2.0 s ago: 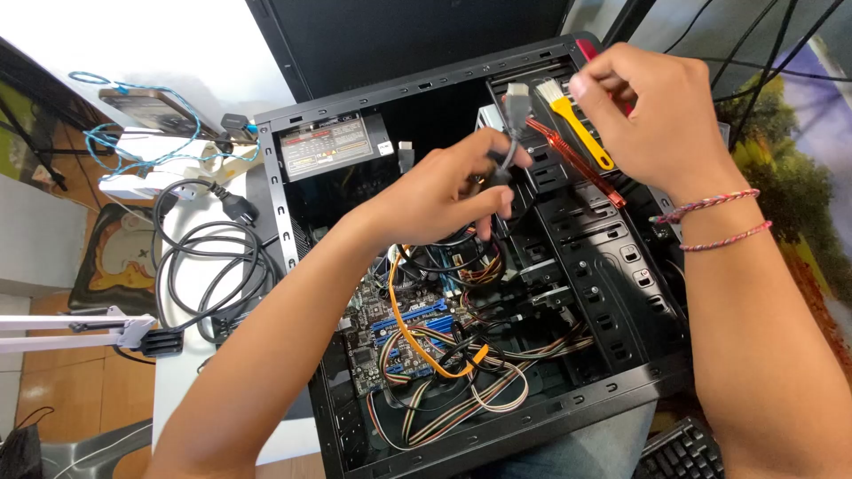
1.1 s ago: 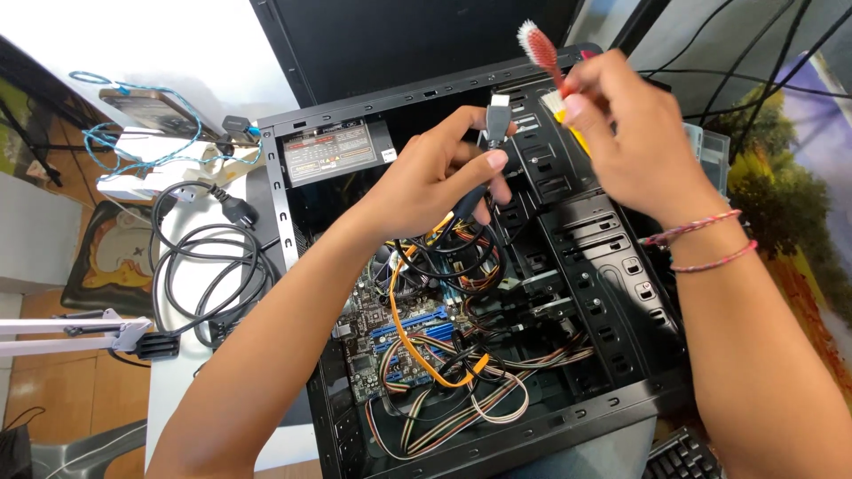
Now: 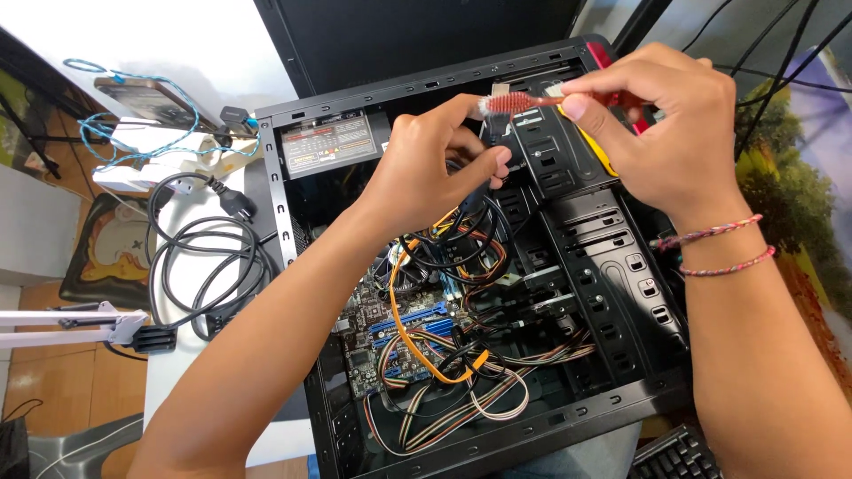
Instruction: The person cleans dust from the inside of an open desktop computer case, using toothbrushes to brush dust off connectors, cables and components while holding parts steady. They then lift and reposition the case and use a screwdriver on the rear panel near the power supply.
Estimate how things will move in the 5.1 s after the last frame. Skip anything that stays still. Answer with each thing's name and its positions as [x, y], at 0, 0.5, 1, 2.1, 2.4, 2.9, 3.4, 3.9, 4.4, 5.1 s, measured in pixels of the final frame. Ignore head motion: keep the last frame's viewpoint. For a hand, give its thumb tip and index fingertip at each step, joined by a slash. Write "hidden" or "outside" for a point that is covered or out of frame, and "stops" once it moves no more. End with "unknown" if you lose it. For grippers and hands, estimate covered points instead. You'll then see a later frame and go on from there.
red toothbrush: [562, 100] [558, 107] [562, 112] [549, 146] [547, 147] [558, 131] [562, 116] [576, 106] [570, 104] [559, 134]
left hand: [506, 152]/[502, 114] [509, 153]/[504, 113] [505, 168]/[500, 145] [494, 176]/[493, 150] [501, 178]/[498, 148] [506, 171]/[496, 146] stops
right hand: [573, 101]/[573, 92] [576, 113]/[578, 101] [566, 114]/[573, 96] [554, 151]/[557, 131] [554, 152]/[555, 132] [571, 137]/[570, 123] [571, 120]/[578, 113] [582, 110]/[586, 103] [581, 107]/[582, 92] [567, 134]/[573, 124]

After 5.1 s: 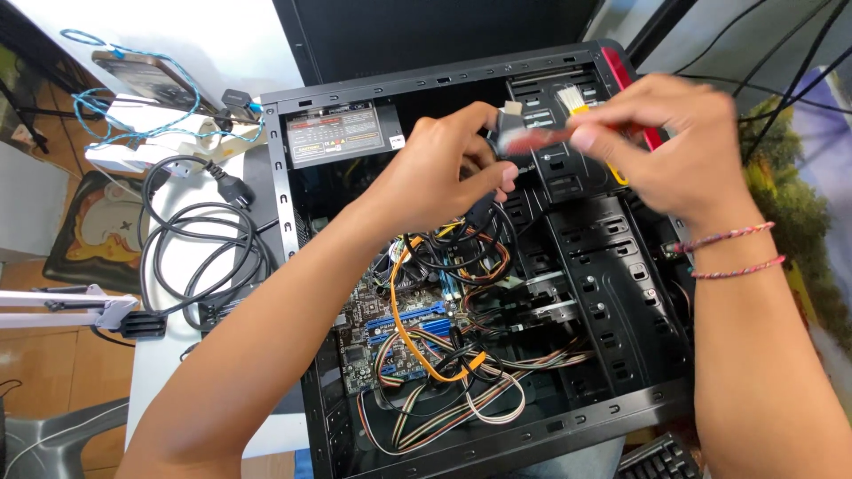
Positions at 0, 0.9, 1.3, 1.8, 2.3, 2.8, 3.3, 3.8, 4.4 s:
red toothbrush: [570, 134] [566, 131] [556, 152] [559, 143] [554, 146] [565, 130] [574, 123] [562, 138] [591, 96]
left hand: [513, 167]/[505, 142] [514, 161]/[513, 119] [505, 151]/[507, 96] [511, 153]/[503, 82] [509, 150]/[499, 80] [510, 149]/[502, 78] [511, 150]/[507, 82] [507, 146]/[494, 79] [513, 149]/[511, 107]
right hand: [577, 136]/[584, 126] [579, 137]/[576, 119] [567, 149]/[579, 146] [575, 156]/[578, 137] [567, 156]/[569, 139] [576, 139]/[582, 121] [583, 130]/[593, 122] [575, 147]/[577, 133] [603, 113]/[604, 83]

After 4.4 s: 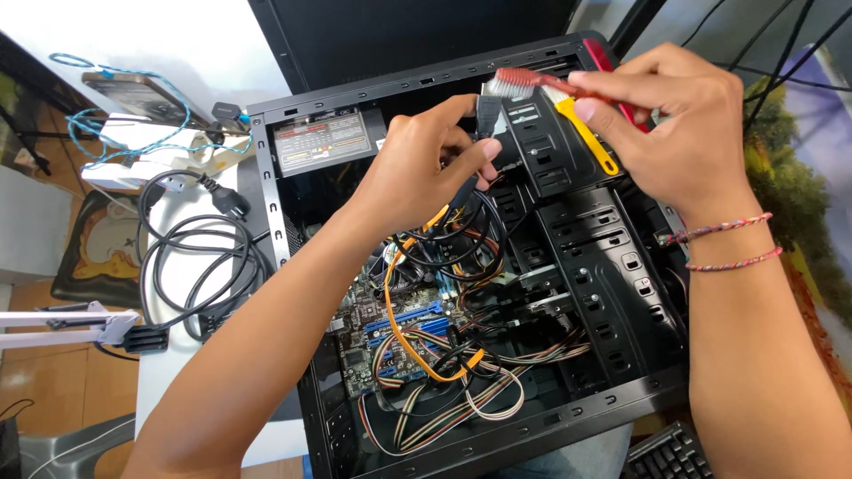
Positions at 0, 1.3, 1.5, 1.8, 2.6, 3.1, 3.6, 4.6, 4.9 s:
red toothbrush: [568, 88] [531, 126] [542, 108] [546, 118] [552, 121] [552, 122] [549, 118] [541, 138] [558, 126]
left hand: [495, 145]/[492, 103] [491, 149]/[489, 114] [491, 145]/[489, 105] [491, 147]/[488, 108] [494, 150]/[486, 93] [496, 150]/[488, 99] [494, 140]/[483, 92] stops
right hand: [582, 104]/[580, 74] [545, 141]/[537, 110] [566, 122]/[562, 90] [562, 130]/[560, 94] [563, 136]/[560, 102] [563, 135]/[564, 99] [565, 138]/[555, 111] [554, 142]/[561, 125] [575, 126]/[578, 113]

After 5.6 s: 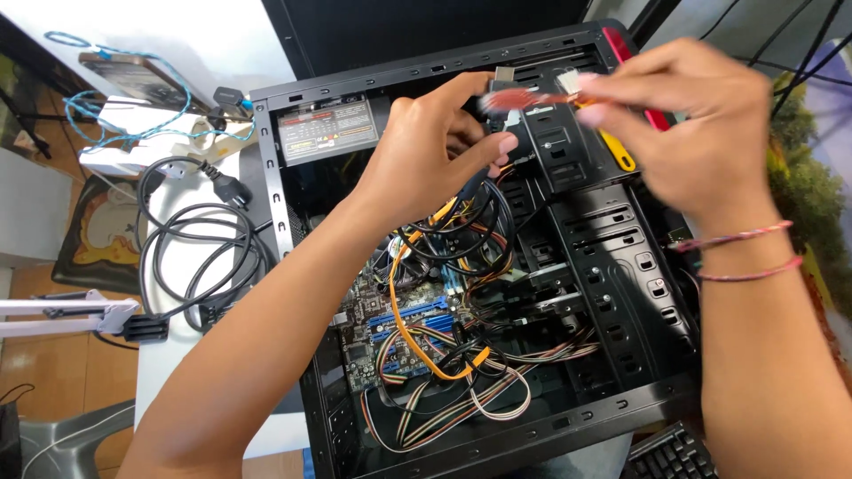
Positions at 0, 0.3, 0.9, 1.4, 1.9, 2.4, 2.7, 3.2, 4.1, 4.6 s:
red toothbrush: [562, 98] [566, 101] [556, 117] [562, 118] [576, 94] [583, 89] [581, 89] [591, 81] [615, 76] [564, 92]
coiled black HDMI cable: [465, 206] [460, 205] [462, 208] [463, 210] [467, 210] [465, 207] [465, 208] [463, 210] [459, 204] [446, 206]
left hand: [511, 138]/[505, 82] [508, 137]/[503, 85] [510, 145]/[506, 93] [512, 147]/[507, 92] [516, 147]/[501, 86] [518, 146]/[510, 97] [516, 146]/[504, 100] [513, 145]/[501, 114] [488, 116]/[462, 143] [472, 87]/[495, 106]
right hand: [593, 111]/[596, 86] [599, 113]/[601, 84] [582, 129]/[585, 99] [584, 131]/[585, 104] [624, 115]/[614, 87] [603, 110]/[606, 83] [601, 104]/[606, 79] [613, 98]/[621, 68] [632, 79]/[629, 62] [584, 100]/[573, 85]

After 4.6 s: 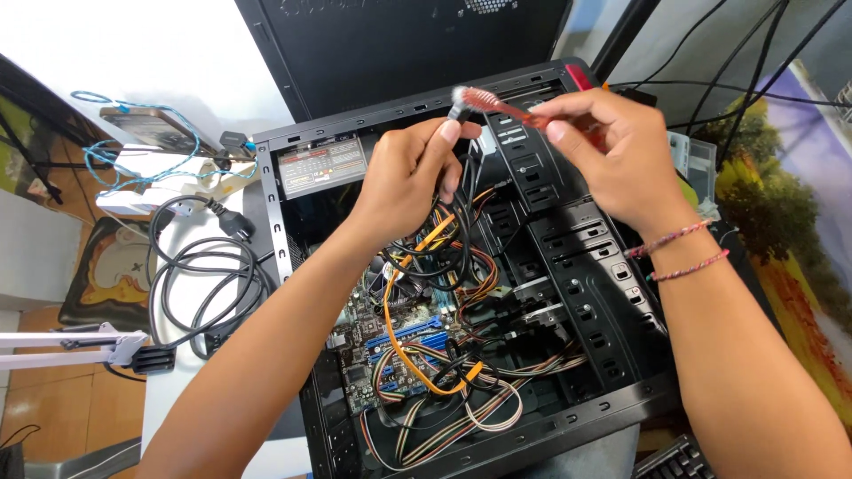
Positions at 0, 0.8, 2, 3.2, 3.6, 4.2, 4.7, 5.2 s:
red toothbrush: [535, 121] [521, 126] [511, 124] [522, 135] [528, 130] [525, 113] [536, 111] [529, 163]
left hand: [453, 121]/[476, 136] [439, 112]/[480, 140] [411, 91]/[475, 126] [461, 123]/[461, 139] [468, 128]/[458, 135] [450, 114]/[460, 136] [445, 116]/[466, 135] [456, 157]/[483, 152]
right hand: [553, 128]/[542, 115] [542, 131]/[535, 117] [532, 137]/[520, 120] [545, 140]/[539, 135] [550, 133]/[548, 126] [547, 131]/[541, 104] [567, 133]/[552, 107] [543, 181]/[541, 160]

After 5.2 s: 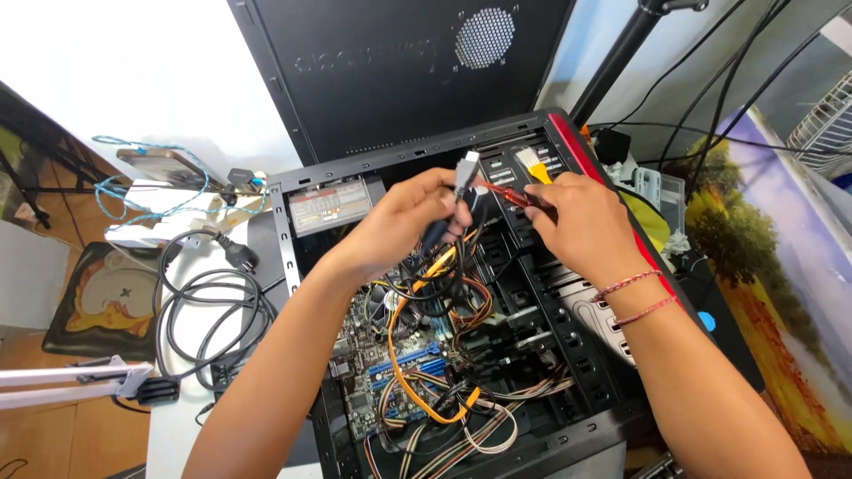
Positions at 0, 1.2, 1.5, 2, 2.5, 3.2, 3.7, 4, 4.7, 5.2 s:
red toothbrush: [516, 198] [507, 178] stops
yellow-handled brush: [539, 173] [532, 156] [529, 168] [521, 175] [520, 154] [532, 149] [529, 147] [534, 149] [537, 152] [532, 161]
left hand: [450, 195]/[474, 189] [470, 212]/[465, 184] [473, 215]/[468, 188] [473, 217]/[467, 186] [476, 217]/[468, 194] stops
right hand: [530, 213]/[528, 193] [530, 175]/[531, 168] [521, 195]/[521, 189] [515, 204]/[518, 197] [523, 179]/[525, 176] [529, 169]/[527, 170] [526, 168]/[524, 168] [536, 168]/[533, 169] [532, 176]/[529, 174] [528, 182]/[525, 182]

